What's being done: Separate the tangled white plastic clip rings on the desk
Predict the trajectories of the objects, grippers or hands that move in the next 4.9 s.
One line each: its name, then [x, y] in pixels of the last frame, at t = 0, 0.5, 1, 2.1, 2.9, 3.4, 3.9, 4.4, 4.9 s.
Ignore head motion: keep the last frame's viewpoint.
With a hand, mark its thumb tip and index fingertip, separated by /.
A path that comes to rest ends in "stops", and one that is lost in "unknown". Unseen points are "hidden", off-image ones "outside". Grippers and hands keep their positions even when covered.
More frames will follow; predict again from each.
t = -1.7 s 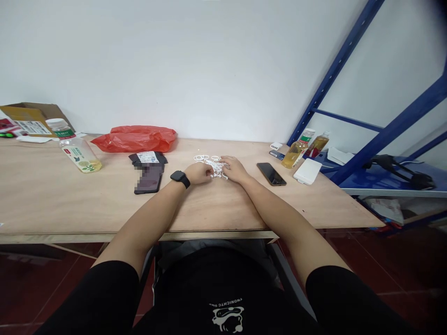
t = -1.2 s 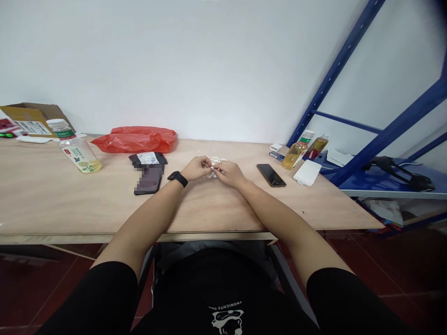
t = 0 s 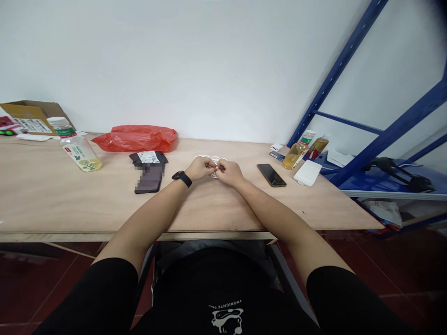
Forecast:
white plastic clip ring: [216, 169] [216, 170] [216, 172] [190, 180] stops
white plastic clip ring: hidden hidden hidden hidden [211, 169] [210, 170] [213, 170] [212, 170] [200, 172]
left hand: [215, 170]/[217, 169] [215, 170]/[216, 170] [214, 170]/[218, 167] [196, 168]/[195, 168] [207, 168]/[206, 167] [212, 171]/[211, 170] [215, 174]/[213, 172] [215, 169]/[214, 166] [198, 176]/[199, 176]

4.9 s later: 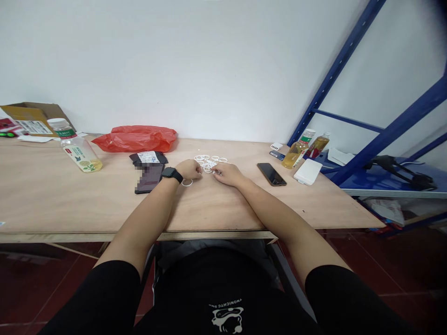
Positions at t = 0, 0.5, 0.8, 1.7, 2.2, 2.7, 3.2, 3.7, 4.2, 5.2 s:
white plastic clip ring: [200, 172] [192, 176] [187, 179] stops
white plastic clip ring: hidden [215, 169] [215, 169] [211, 171] [215, 170] [216, 172] [215, 173] [198, 172] [193, 174] hidden
left hand: [198, 175]/[199, 175] [197, 178]/[195, 177] [202, 171]/[199, 171] [215, 169]/[213, 169] [215, 169]/[213, 169] [215, 170]/[214, 170] [216, 170]/[214, 170] [200, 169]/[199, 169] [195, 168]/[196, 170] [210, 172]/[211, 167]
right hand: [216, 173]/[210, 170] [217, 169]/[212, 167] [217, 169]/[213, 169] [216, 169]/[214, 167] [217, 169]/[215, 168] [219, 169]/[218, 169] [219, 168]/[217, 169] [224, 167]/[218, 163] [227, 170]/[220, 168] [222, 162]/[218, 162]

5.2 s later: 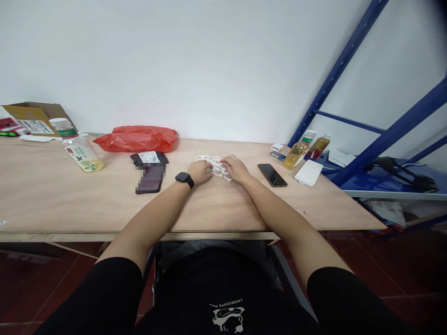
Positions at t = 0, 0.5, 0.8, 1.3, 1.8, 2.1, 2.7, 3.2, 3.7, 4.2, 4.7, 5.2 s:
white plastic clip ring: hidden hidden hidden [222, 165] [223, 164] [224, 165] [208, 176] [203, 180] stops
white plastic clip ring: hidden hidden hidden [215, 165] [213, 163] [204, 158] [204, 159] [199, 171] hidden hidden hidden hidden
left hand: [211, 173]/[212, 168] [214, 174]/[216, 170] [213, 174]/[217, 173] [213, 167]/[215, 166] [210, 163]/[212, 162] [198, 157]/[202, 157] [197, 158]/[202, 156] [200, 168]/[197, 171] [205, 170]/[210, 168] [204, 169]/[207, 167] [206, 162]/[207, 161] [207, 162]/[209, 158]
right hand: [223, 163]/[219, 162] [224, 162]/[222, 163] [222, 165]/[221, 164] [225, 165]/[220, 163] [227, 165]/[223, 164] [227, 166]/[223, 167] [212, 179]/[204, 175] [210, 179]/[203, 176] [231, 178]/[224, 177] [226, 177]/[218, 173] [225, 172]/[221, 172] [227, 172]/[221, 172]

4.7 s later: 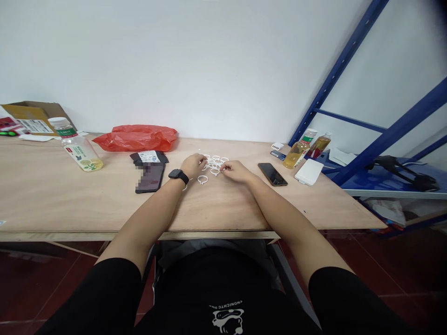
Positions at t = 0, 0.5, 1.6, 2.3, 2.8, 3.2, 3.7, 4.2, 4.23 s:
white plastic clip ring: [216, 171] [216, 171] [220, 169] [208, 180] stops
left hand: [206, 161]/[207, 160] [207, 162]/[209, 158] [207, 163]/[211, 159] [204, 160]/[208, 158] [203, 159]/[208, 157] [202, 160]/[205, 160] [198, 168]/[194, 171] [208, 169]/[210, 168] [208, 169]/[210, 168]
right hand: [225, 171]/[220, 171] [226, 171]/[221, 171] [224, 170]/[219, 168] [213, 176]/[209, 171] [215, 175]/[208, 173] [215, 174]/[211, 174] [219, 171]/[215, 171] stops

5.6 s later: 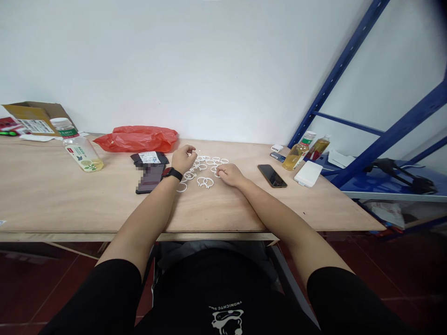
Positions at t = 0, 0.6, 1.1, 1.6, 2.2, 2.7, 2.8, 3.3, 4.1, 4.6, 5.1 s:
left hand: [193, 153]/[195, 151] [189, 153]/[195, 154] [201, 167]/[198, 168] [203, 168]/[204, 168] [202, 161]/[206, 161] [203, 161]/[207, 158] [203, 160]/[207, 158] [202, 160]/[206, 160] [202, 160]/[206, 159] [201, 164]/[204, 165] [212, 166]/[214, 162]
right hand: [221, 172]/[218, 177] [217, 178]/[209, 175] [231, 167]/[226, 166] [226, 171]/[220, 167] [229, 165]/[221, 163] [228, 166]/[223, 163] [228, 166]/[224, 164] [228, 166]/[225, 168] [223, 168]/[219, 166] [225, 171]/[221, 168] [218, 168]/[218, 167]

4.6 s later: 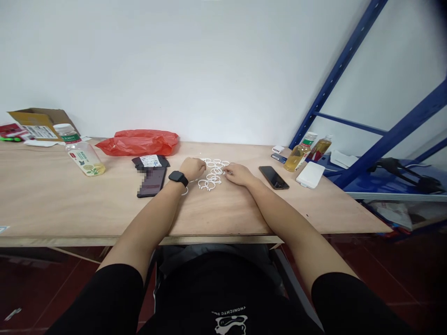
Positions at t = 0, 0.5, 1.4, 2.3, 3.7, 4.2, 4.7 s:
white plastic clip ring: hidden [219, 168] [233, 168] stops
left hand: [202, 167]/[205, 168] [213, 169]/[215, 165] [207, 165]/[210, 163] [203, 165]/[206, 165] [212, 171]/[210, 173] [208, 176]/[207, 178] [207, 168]/[208, 168]
right hand: [227, 173]/[222, 171] [220, 170]/[220, 170] [237, 167]/[233, 166] [234, 172]/[230, 170] [232, 170]/[230, 168] [228, 167]/[227, 165] [233, 167]/[228, 166]

